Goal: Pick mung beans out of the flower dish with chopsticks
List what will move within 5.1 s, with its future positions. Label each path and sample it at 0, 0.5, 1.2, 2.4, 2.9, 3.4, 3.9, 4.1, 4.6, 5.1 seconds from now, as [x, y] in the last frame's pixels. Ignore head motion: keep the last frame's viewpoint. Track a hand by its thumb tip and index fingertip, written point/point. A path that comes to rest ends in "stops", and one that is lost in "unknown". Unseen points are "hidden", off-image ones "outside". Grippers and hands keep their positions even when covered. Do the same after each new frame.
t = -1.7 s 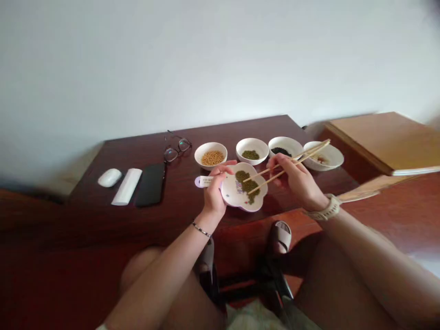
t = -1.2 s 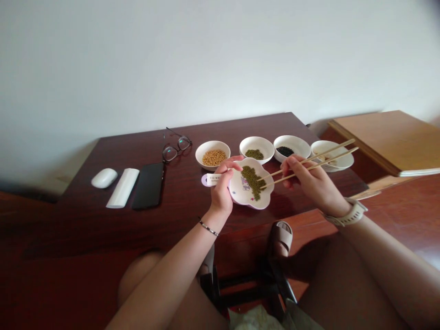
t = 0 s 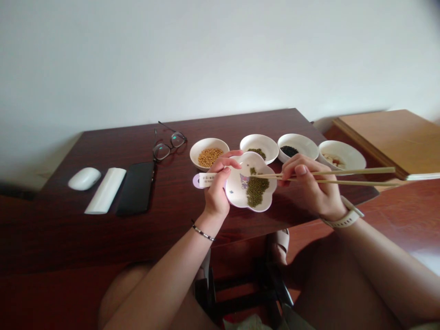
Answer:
pair of wooden chopsticks: [324, 177] [333, 188] [342, 177] [336, 164] [308, 161] [301, 179] [297, 180] [298, 181] [294, 181] [314, 176]
right hand: [301, 168]/[288, 186] [300, 180]/[286, 195] [308, 169]/[295, 186] [305, 156]/[298, 173] [289, 153]/[285, 171] [301, 162]/[288, 176] [291, 164]/[284, 180] [296, 164]/[290, 179] [289, 165]/[281, 178] [302, 161]/[295, 178]

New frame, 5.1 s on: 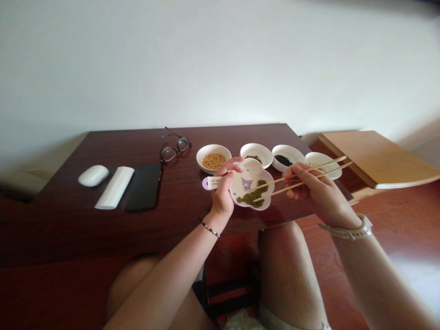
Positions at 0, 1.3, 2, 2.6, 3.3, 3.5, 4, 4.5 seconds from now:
pair of wooden chopsticks: [302, 178] [304, 180] [322, 143] [305, 157] [296, 169] [296, 168] [294, 170] [290, 173]
right hand: [292, 166]/[287, 180] [298, 167]/[292, 180] [323, 130]/[316, 140] [304, 145]/[299, 156] [285, 160]/[283, 177] stops

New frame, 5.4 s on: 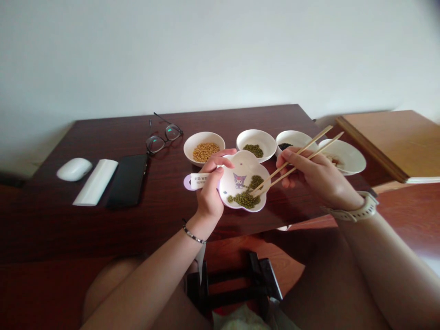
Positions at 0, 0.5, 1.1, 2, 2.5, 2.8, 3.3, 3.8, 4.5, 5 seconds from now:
pair of wooden chopsticks: [294, 164] [274, 178] [281, 171] [323, 140] [297, 152] [274, 171] [270, 177] [288, 154] [322, 134] [296, 155]
right hand: [281, 150]/[279, 169] [272, 164]/[271, 177] [282, 156]/[282, 162] [326, 116]/[305, 142] [284, 136]/[282, 155] [271, 151]/[269, 169] [270, 156]/[270, 171] [291, 134]/[292, 145] [331, 112]/[305, 133] [288, 137]/[281, 158]

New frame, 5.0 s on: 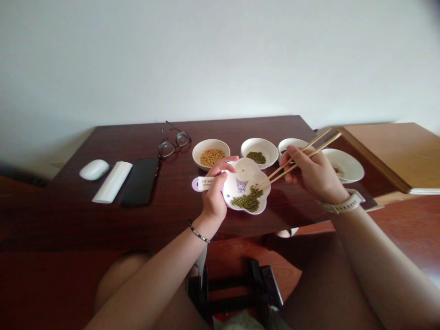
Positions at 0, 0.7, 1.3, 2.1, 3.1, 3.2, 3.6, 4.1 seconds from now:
pair of wooden chopsticks: [296, 162] [271, 177] [303, 150] [329, 144] [276, 179] [275, 180] [278, 176] [292, 164]
right hand: [288, 146]/[282, 164] [271, 159]/[269, 174] [308, 129]/[303, 145] [343, 120]/[315, 142] [273, 161]/[270, 178] [271, 163]/[269, 179] [279, 159]/[279, 170] [293, 146]/[291, 158]

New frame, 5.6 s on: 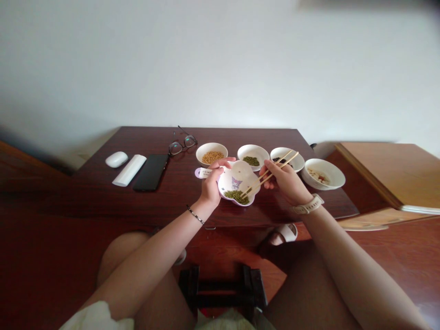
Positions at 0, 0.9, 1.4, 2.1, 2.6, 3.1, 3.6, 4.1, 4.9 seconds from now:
pair of wooden chopsticks: [269, 174] [271, 170] [271, 173] [261, 177] stops
right hand: [265, 159]/[261, 175] [269, 155]/[264, 170] [266, 158]/[263, 174] [257, 164]/[256, 176] [258, 164]/[258, 175] [260, 162]/[260, 173] [264, 159]/[263, 170] [264, 160]/[262, 171] [261, 161]/[257, 175]

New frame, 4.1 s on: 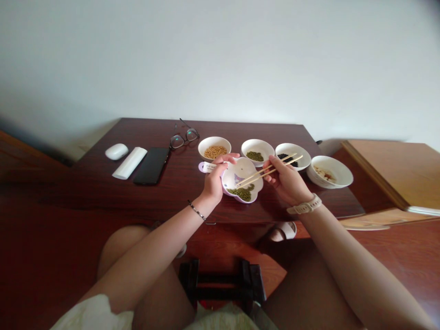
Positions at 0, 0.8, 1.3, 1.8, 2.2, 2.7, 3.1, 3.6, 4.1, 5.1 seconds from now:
right hand: [269, 155]/[267, 167] [266, 156]/[261, 171] [264, 158]/[260, 171] stops

